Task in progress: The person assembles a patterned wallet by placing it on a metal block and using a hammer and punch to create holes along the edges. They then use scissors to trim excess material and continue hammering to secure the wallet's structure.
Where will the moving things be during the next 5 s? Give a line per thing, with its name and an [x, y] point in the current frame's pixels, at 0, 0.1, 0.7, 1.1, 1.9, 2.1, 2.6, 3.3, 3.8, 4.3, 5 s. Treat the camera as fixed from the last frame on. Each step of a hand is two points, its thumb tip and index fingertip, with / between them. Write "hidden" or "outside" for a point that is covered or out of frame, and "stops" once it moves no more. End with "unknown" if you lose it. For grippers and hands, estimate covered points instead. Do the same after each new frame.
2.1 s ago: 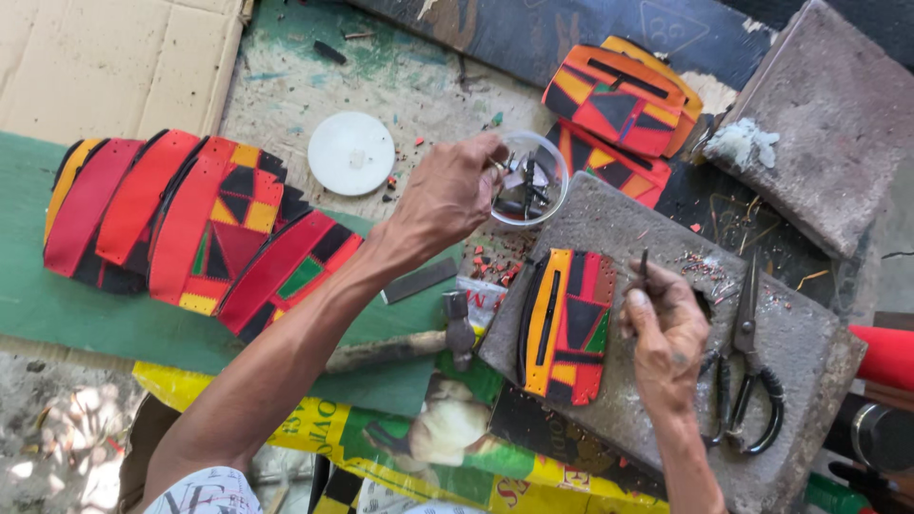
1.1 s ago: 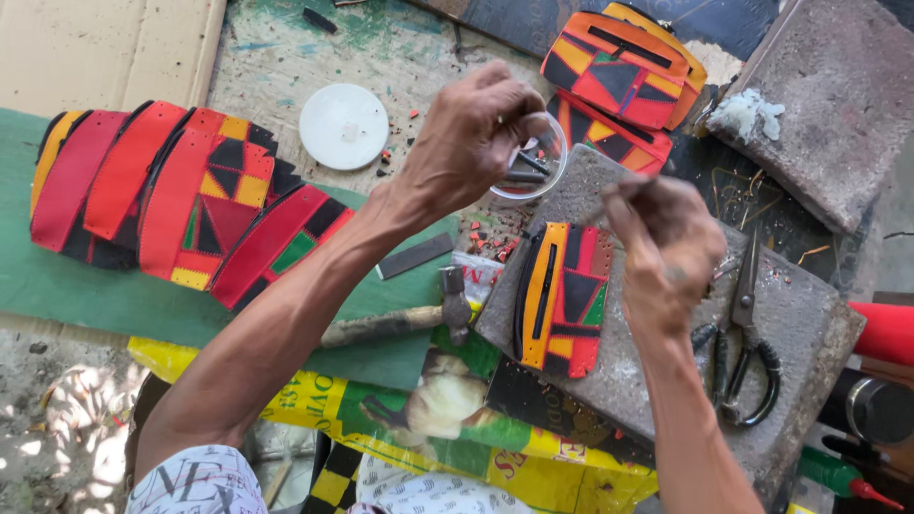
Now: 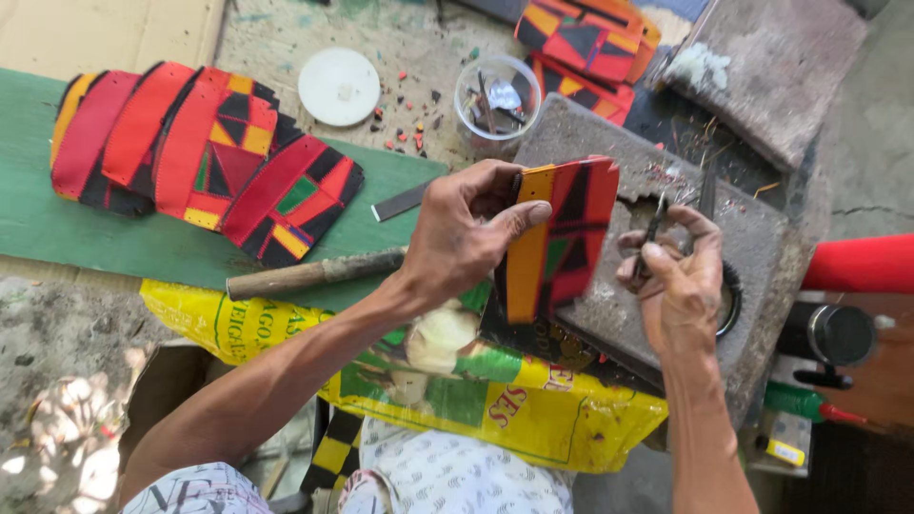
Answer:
patchwork wallet with yellow band: [560, 240] [557, 267] [554, 275] [563, 225] [559, 203] [557, 203] [566, 205] [566, 205] [566, 205] [566, 205] [530, 264]
thin metal hole punch: [650, 240] [642, 247] [684, 250] [686, 260] [547, 240] [542, 240] [542, 239] [532, 237] hidden hidden [600, 218]
wooden-handled hammer: [336, 270] [336, 270] [336, 270] [336, 270] [336, 270] [336, 270] [353, 256] [446, 239] [523, 246] [493, 241] [394, 259]
left hand: [536, 225]/[527, 199] [542, 218]/[540, 200] [541, 253]/[551, 226] [498, 235]/[525, 224] [507, 235]/[502, 218] [506, 234]/[502, 218] [396, 265]/[385, 230] [460, 247]/[441, 226] [505, 264]/[474, 244] [490, 258]/[466, 242] [467, 286]/[456, 207]
right hand: [651, 252]/[668, 218] [648, 253]/[652, 220] [683, 248]/[678, 236] [679, 253]/[672, 250] [539, 235]/[539, 236] [534, 236]/[536, 234] [528, 236]/[532, 236] [514, 236]/[526, 239] [521, 238]/[523, 234] [517, 238]/[525, 228] [625, 189]/[601, 197]

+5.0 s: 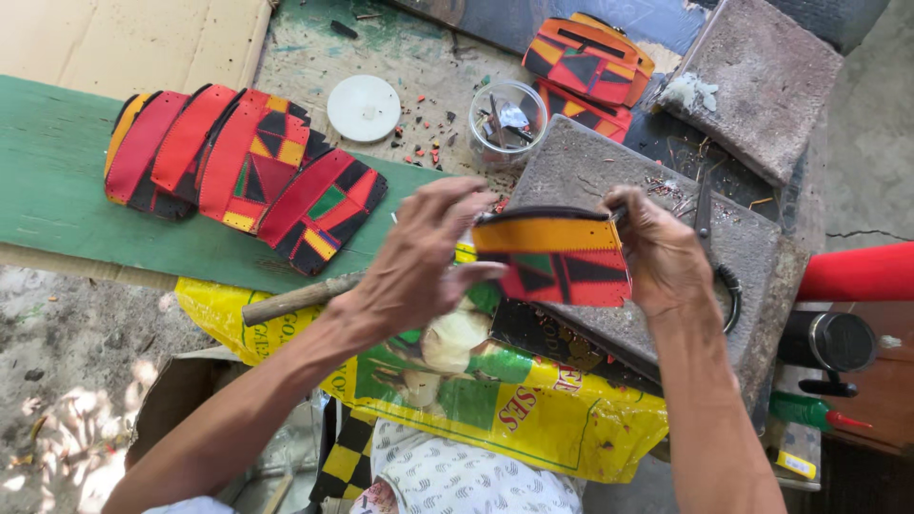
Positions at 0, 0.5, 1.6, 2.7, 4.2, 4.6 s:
patchwork wallet with yellow band: [551, 258] [402, 203] [259, 146] [267, 151] stops
patchwork wallet with orange band: [581, 63] [581, 63] [581, 63] [625, 171] [591, 249] [590, 249]
patchwork wallet with dark red band: [323, 210] [323, 210] [209, 150] [209, 142] stops
thin metal hole punch: [617, 217] [599, 246] [676, 247] [702, 183] [679, 260] [685, 258]
left hand: [492, 276]/[484, 200] [406, 182]/[403, 141] [327, 93]/[296, 29] [606, 156]/[613, 138] [505, 174]/[541, 215] [518, 193]/[537, 221]
right hand: [641, 189]/[617, 198] [617, 220]/[603, 245] [655, 237]/[642, 238] [695, 182]/[680, 186] [645, 264]/[648, 265] [641, 259]/[650, 265]

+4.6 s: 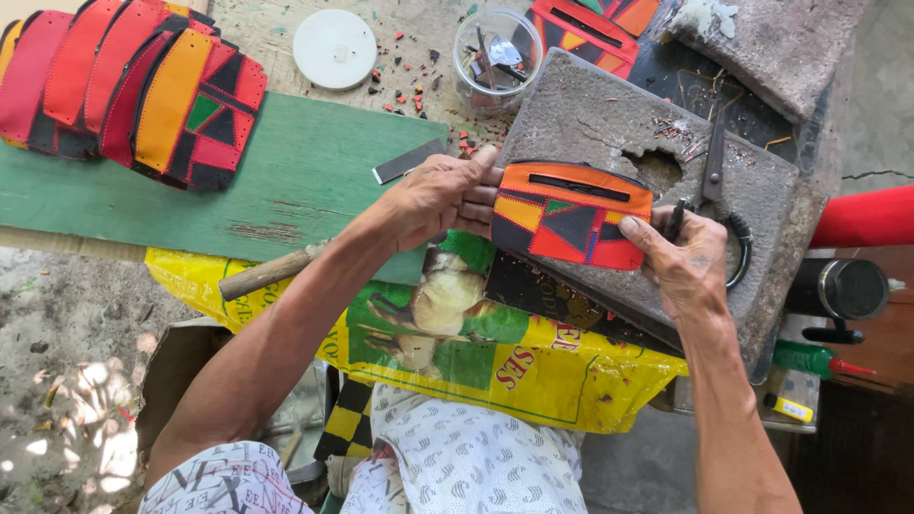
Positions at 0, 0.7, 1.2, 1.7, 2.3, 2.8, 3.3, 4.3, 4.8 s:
patchwork wallet with orange band: [571, 216] [556, 223] [565, 228] [533, 163] [527, 186] [546, 198] [541, 168] [518, 141] [460, 136]
thin metal hole punch: [674, 221] [643, 229] [651, 233] [640, 234] [626, 236] [643, 236] [628, 225] [623, 231] [575, 213]
left hand: [490, 155]/[514, 185] [508, 225]/[505, 206] [514, 204]/[515, 211] [520, 209]/[529, 185] [473, 163]/[488, 150] [466, 161]/[498, 163] [455, 143]/[479, 134] [523, 186]/[529, 154] [487, 189]/[484, 157]
right hand: [627, 224]/[637, 230] [606, 242]/[611, 222] [600, 248]/[609, 219] [668, 194]/[633, 198] [592, 230]/[594, 211] [607, 229]/[618, 225] [596, 210]/[594, 218] [575, 218]/[582, 228] [586, 225]/[587, 200]

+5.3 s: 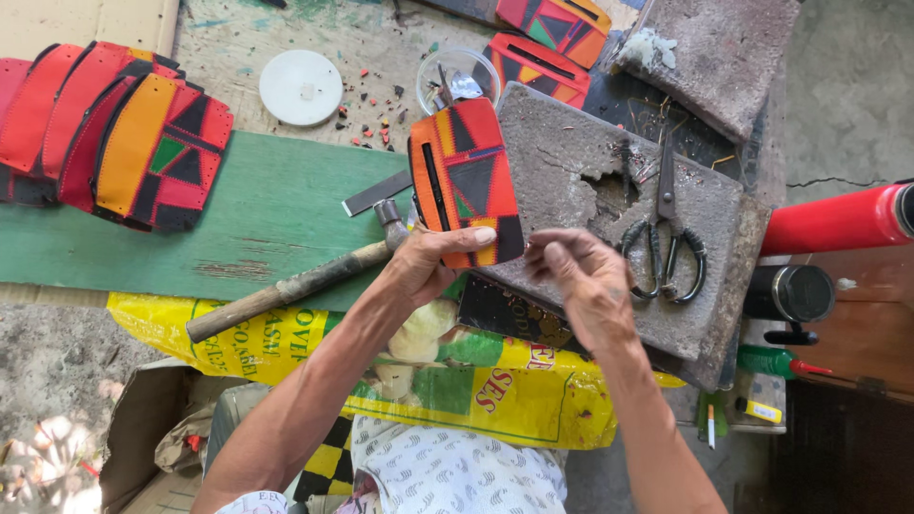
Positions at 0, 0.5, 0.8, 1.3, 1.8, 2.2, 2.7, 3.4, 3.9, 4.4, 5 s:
patchwork wallet with orange band: [464, 181] [478, 187] [486, 189] [458, 174] [453, 172] [461, 177] [457, 182] stops
large black scissors: [664, 221] [664, 221] [664, 221] [662, 225] [578, 309] [509, 331] [507, 326] [507, 324] [510, 324] [516, 327] [621, 267]
left hand: [483, 235]/[491, 212] [490, 237]/[504, 213] [501, 244]/[529, 231] [483, 232]/[492, 205] [476, 232]/[488, 215] [481, 239]/[489, 215] [475, 238]/[491, 212] [477, 237]/[488, 208] [479, 237]/[489, 213] stops
right hand: [551, 252]/[539, 241] [539, 263]/[536, 248] [535, 254]/[562, 249] [653, 278]/[682, 253] [565, 343]/[554, 352] [485, 365]/[488, 365] [480, 359]/[484, 361] [482, 356]/[486, 363] [484, 358]/[487, 365] [495, 366]/[495, 371] [586, 300]/[604, 319]

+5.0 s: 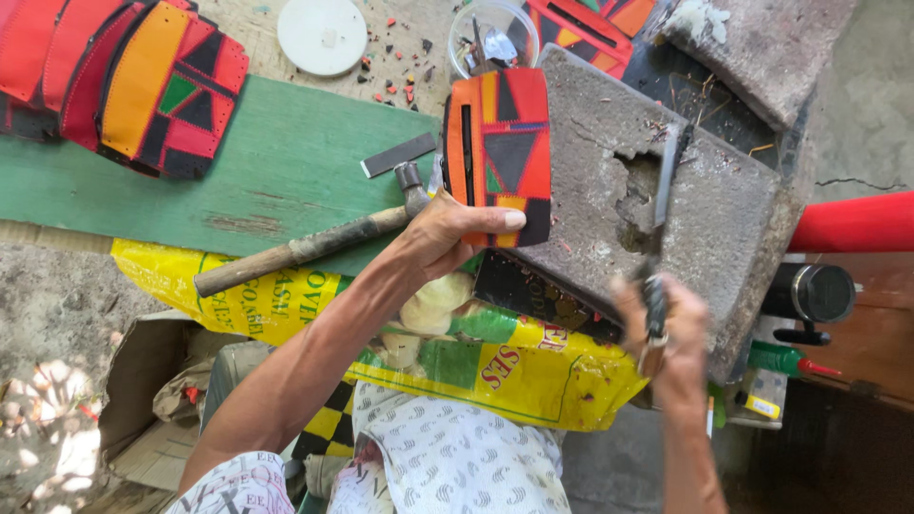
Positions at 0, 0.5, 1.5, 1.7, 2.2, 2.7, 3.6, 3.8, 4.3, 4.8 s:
patchwork wallet with orange band: [497, 156] [546, 189] [571, 247] [570, 247] [553, 250] [586, 233] [581, 217] stops
large black scissors: [656, 257] [709, 242] [701, 229] stops
left hand: [518, 220]/[525, 193] [521, 234]/[529, 194] [503, 190]/[527, 194] [522, 228]/[518, 203] [514, 208]/[505, 207] [523, 185]/[533, 193] [436, 177]/[439, 162] [404, 189]/[401, 168] [395, 179]/[386, 158] [382, 155]/[388, 142]
right hand: [614, 288]/[630, 309] [705, 268]/[753, 246] [606, 264]/[612, 230] [603, 265]/[606, 234] [590, 270]/[592, 246] [628, 238]/[629, 223] [612, 220]/[621, 214] stops

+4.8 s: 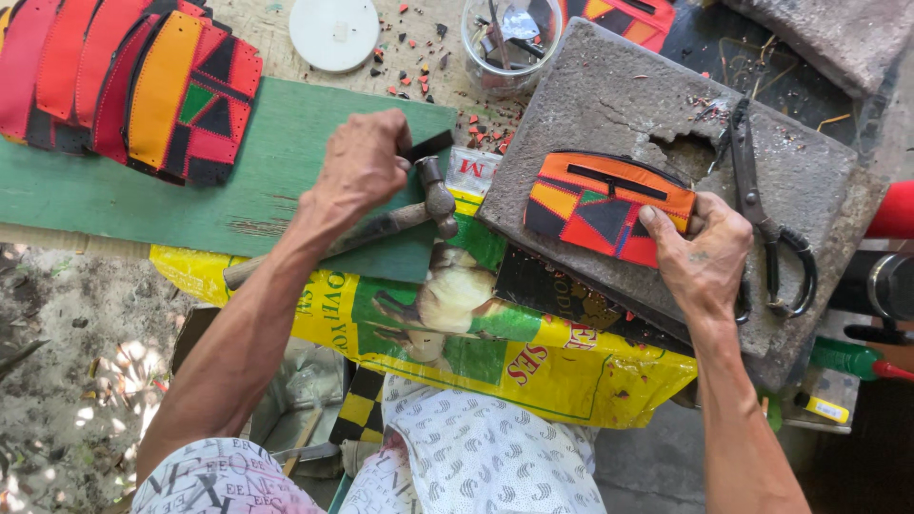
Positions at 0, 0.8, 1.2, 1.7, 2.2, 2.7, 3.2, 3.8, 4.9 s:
wooden-handled hammer: [354, 236] [354, 236] [354, 236] [354, 236] [354, 236] [354, 236] [386, 246] [418, 333] [596, 261]
flat steel chisel blade: [426, 147] [500, 163] [518, 162] [516, 160] [519, 160] [534, 181] [541, 195] [544, 189] [533, 195]
left hand: [390, 153]/[395, 138] [513, 171]/[514, 161] [524, 182]/[530, 166] [519, 177]/[527, 164] [521, 179]/[528, 164] [515, 204]/[520, 184] [534, 210]/[531, 193] [533, 208]/[532, 195] [524, 213]/[529, 194]
right hand: [647, 207]/[662, 203] [647, 203]/[662, 198] [644, 203]/[659, 202] [643, 205]/[655, 199] [643, 207]/[657, 200] [669, 217]/[702, 201] [387, 293]/[409, 251] [405, 312]/[414, 282] [589, 274]/[605, 270]

